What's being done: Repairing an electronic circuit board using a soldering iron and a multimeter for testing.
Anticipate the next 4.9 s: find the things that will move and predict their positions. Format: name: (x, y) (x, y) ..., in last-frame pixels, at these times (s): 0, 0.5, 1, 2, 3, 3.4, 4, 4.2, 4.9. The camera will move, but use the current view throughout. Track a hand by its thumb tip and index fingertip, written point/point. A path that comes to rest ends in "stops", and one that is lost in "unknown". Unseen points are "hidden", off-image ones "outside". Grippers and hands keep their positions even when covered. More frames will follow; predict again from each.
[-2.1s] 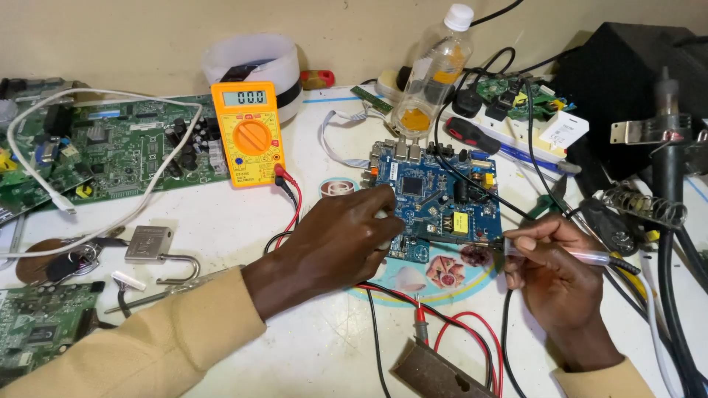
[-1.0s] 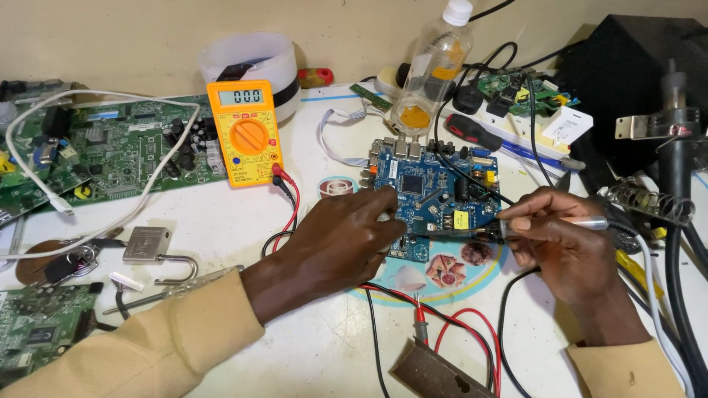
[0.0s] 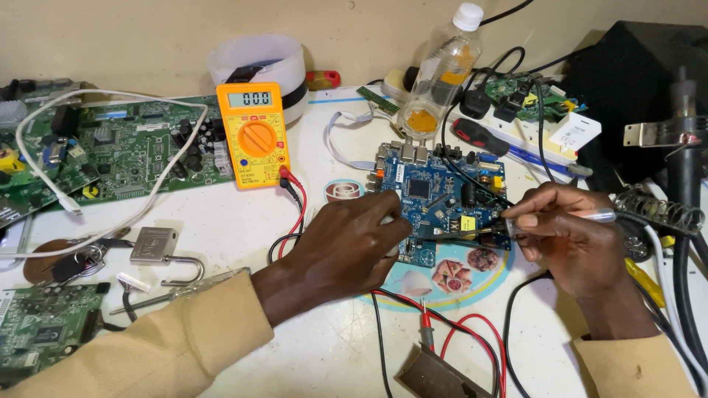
soldering iron with translucent handle: (531, 224) (535, 226) (529, 223) (531, 225) (538, 248) (538, 255) (535, 249) (535, 245) (527, 220)
right hand: (527, 222)/(513, 216) (534, 221)/(521, 217) (526, 219)/(515, 216) (527, 220)/(520, 219) (520, 249)/(523, 245) (533, 248)/(533, 247) (534, 242)/(534, 244) (532, 238)/(532, 243) (522, 217)/(518, 218)

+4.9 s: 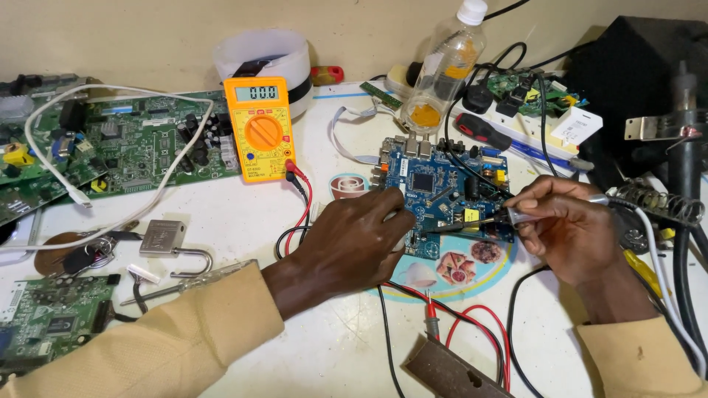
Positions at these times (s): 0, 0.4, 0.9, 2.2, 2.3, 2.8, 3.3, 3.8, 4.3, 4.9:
soldering iron with translucent handle: (531, 212) (532, 211) (534, 212) (539, 216) (547, 214) (563, 212) (584, 229) (586, 245) (558, 284) (510, 316)
blue circuit board: (442, 199) (443, 197) (442, 197) (452, 195) (456, 193) (455, 192) (455, 193) (456, 194) (453, 194) (449, 196)
left hand: (396, 239)/(403, 225) (395, 238)/(405, 226) (396, 240)/(405, 224) (388, 242)/(413, 214) (387, 241)/(416, 212) (385, 226)/(424, 206) (394, 228)/(423, 208) (390, 233)/(426, 214) (387, 235)/(427, 219) (389, 250)/(419, 240)
right hand: (526, 209)/(522, 211) (527, 207)/(523, 208) (530, 209)/(526, 210) (536, 212)/(528, 215) (544, 207)/(539, 210) (572, 202)/(558, 203) (587, 219)/(571, 213) (591, 234)/(593, 238) (545, 259)/(557, 256) (430, 343)/(483, 300)

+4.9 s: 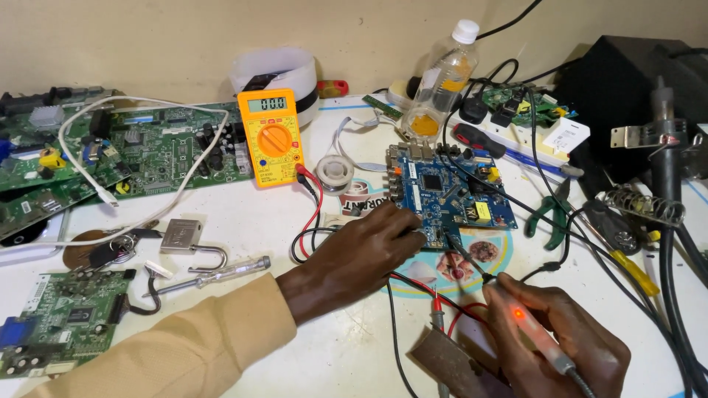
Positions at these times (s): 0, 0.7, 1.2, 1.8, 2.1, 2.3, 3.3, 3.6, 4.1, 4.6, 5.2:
soldering iron with translucent handle: (504, 298) (518, 300) (517, 294) (549, 276) (582, 274) (592, 277) (589, 298) (585, 293) (603, 290) (612, 289) (597, 292)
blue circuit board: (448, 197) (454, 200) (455, 200) (457, 200) stops
left hand: (392, 248)/(421, 238) (405, 260)/(419, 247) (405, 258)/(414, 250) (422, 253)/(428, 243) (436, 213)/(447, 207) (448, 215)/(440, 225) (468, 207)/(471, 198) (468, 205)/(467, 195) (486, 217)/(480, 202) (488, 215)/(492, 201) (483, 210)/(479, 200)
right hand: (433, 325)/(480, 285) (508, 288)/(514, 281) (506, 284)/(512, 283) (540, 272)/(549, 268) (578, 267)/(585, 261) (587, 267)/(592, 262) (579, 294)/(594, 285) (571, 285)/(592, 279) (595, 286)/(617, 277) (615, 291)/(624, 281) (595, 298)/(612, 284)

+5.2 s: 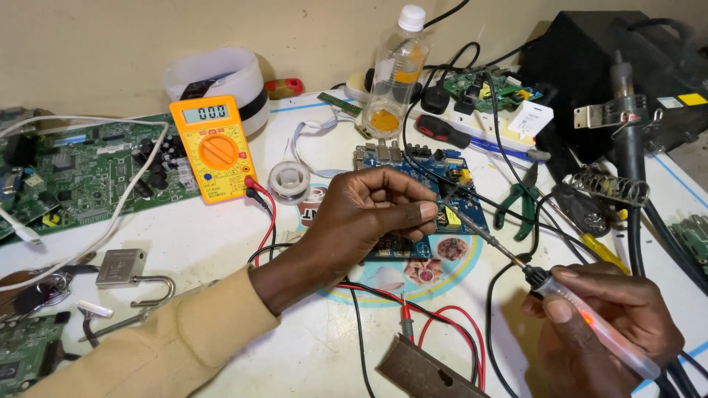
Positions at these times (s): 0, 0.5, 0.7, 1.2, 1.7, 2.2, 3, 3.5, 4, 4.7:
soldering iron with translucent handle: (553, 291) (548, 292) (547, 293) (534, 286) (564, 295) (589, 283) (676, 205) (679, 221) stops
clear plastic bottle with white cap: (396, 73) (396, 73) (396, 73) (396, 73) (396, 73) (396, 73) (396, 73) (390, 20) (589, 239) (513, 277)
left hand: (433, 211)/(430, 200) (431, 212)/(431, 199) (431, 212)/(431, 200) (436, 223)/(438, 216) (415, 225)/(429, 213) (416, 228)/(407, 249) (426, 95)/(363, 29) (419, 38)/outside (483, 276)/(484, 208) (414, 269)/(429, 249)
right hand: (553, 296)/(571, 277) (547, 292)/(565, 273) (546, 295)/(567, 277) (527, 276)/(534, 274) (561, 290)/(567, 280) (587, 268)/(597, 277) (697, 245)/(693, 200) (577, 264)/(568, 252) (539, 280)/(606, 194) (548, 294)/(497, 244)

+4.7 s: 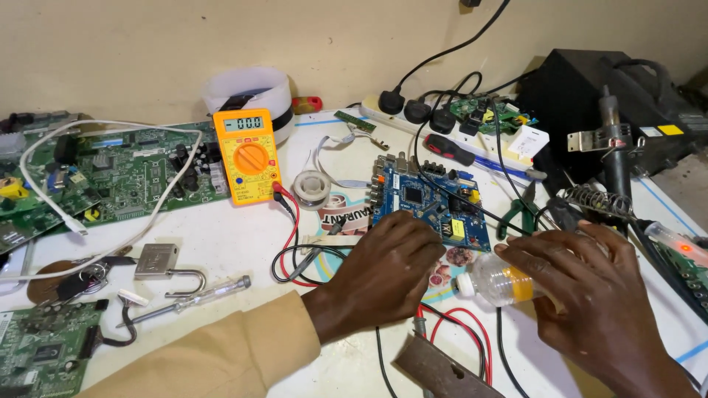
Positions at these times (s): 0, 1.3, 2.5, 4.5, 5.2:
soldering iron with translucent handle: (658, 232) (658, 232) hidden (623, 244) (533, 253)
clear plastic bottle with white cap: (518, 281) (520, 278) (407, 90) (414, 93) (414, 93)
left hand: (430, 270)/(443, 252) (428, 263)/(442, 251) (424, 265)/(432, 259) (427, 195)/(433, 185) (423, 193)/(424, 186)
right hand: (549, 297)/(504, 249) (556, 301)/(508, 249) (392, 104)/(426, 73) (661, 235)/(656, 255) (537, 261)/(549, 250)

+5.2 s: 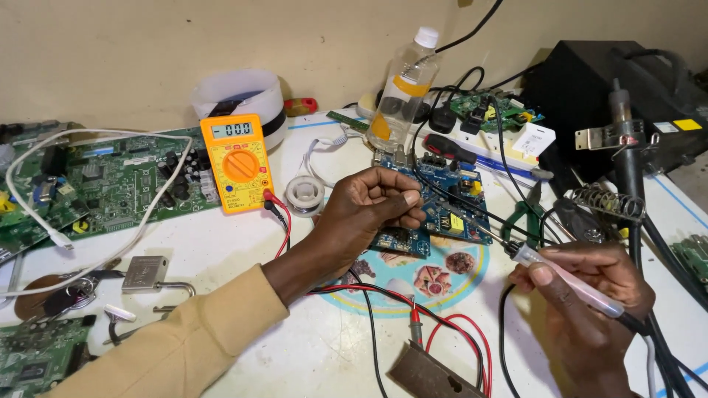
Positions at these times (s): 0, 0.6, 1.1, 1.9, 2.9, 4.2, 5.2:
soldering iron with translucent handle: (533, 260) (532, 258) (593, 252) (588, 256) (581, 249) (562, 246) (551, 235)
blue circuit board: (427, 208) (427, 208) (427, 208) (427, 208) (427, 208) (427, 206) (416, 239)
tiny electronic component: (421, 193) (426, 196) (425, 198) (436, 206) hidden hidden hidden
left hand: (415, 197)/(417, 189) (419, 200)/(421, 192) (419, 199)/(419, 194) (429, 214)/(435, 200) (316, 93)/(320, 74) (404, 195)/(375, 164) (370, 228)/(352, 225)
right hand: (537, 268)/(551, 256) (538, 267)/(550, 255) (611, 246)/(620, 251) (609, 258)/(607, 258) (603, 250)/(598, 248) (573, 246)/(578, 245) (519, 247)/(529, 219)

